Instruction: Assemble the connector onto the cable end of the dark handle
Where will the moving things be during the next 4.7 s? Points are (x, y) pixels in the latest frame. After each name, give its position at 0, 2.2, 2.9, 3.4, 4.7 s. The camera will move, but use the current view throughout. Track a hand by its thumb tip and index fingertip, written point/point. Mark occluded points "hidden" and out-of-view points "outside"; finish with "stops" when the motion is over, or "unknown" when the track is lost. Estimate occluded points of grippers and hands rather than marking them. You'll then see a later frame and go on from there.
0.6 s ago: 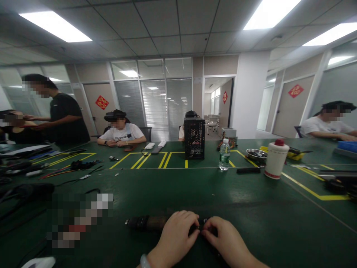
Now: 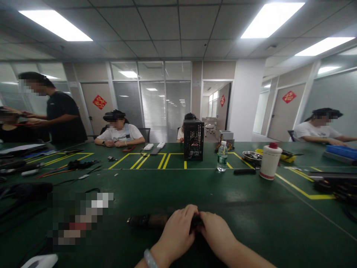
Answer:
dark cylindrical tool handle: (165, 221) (201, 214) (171, 212) (166, 216) (167, 217)
black cable with gold connector: hidden hidden (208, 236) (209, 226) (201, 226)
left hand: (190, 231)/(199, 215) (200, 246)/(209, 211) (197, 227)/(201, 209) (191, 229)/(196, 219) (195, 225)/(201, 225)
right hand: (205, 225)/(198, 219) (229, 238)/(226, 240) (230, 249)/(225, 251) (209, 231)/(210, 231) (207, 230)/(205, 231)

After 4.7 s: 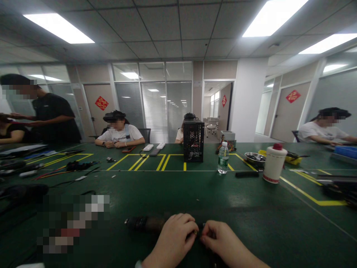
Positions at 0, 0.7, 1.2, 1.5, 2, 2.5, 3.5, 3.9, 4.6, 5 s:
right hand: (206, 239)/(204, 241) (209, 235)/(206, 236) (212, 235)/(207, 236) (212, 236)/(207, 236) (211, 236)/(206, 236) (206, 235)/(203, 237) stops

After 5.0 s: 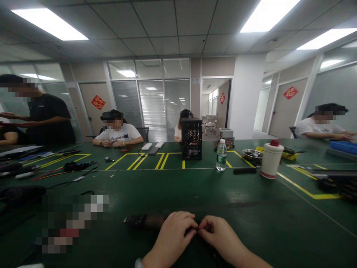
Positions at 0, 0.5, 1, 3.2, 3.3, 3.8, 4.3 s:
dark cylindrical tool handle: (161, 223) (161, 222) (159, 222) (190, 229) (170, 230) (157, 232) (156, 234)
left hand: (192, 233)/(197, 229) (187, 233)/(195, 229) (187, 225)/(194, 226) (194, 236)/(203, 224) (194, 235)/(202, 222) (191, 234)/(197, 214) (191, 235)/(194, 226)
right hand: (202, 231)/(200, 233) (204, 232)/(198, 220) (194, 227)/(191, 222) (220, 254)/(208, 229) (209, 248)/(199, 226) (205, 239)/(203, 225) (200, 233)/(203, 238)

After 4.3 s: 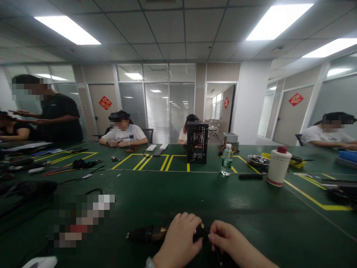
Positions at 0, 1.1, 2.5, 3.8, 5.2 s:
right hand: (209, 237)/(211, 242) (211, 240)/(211, 243) (215, 245)/(215, 244) (215, 239)/(214, 236) (217, 239)/(214, 239)

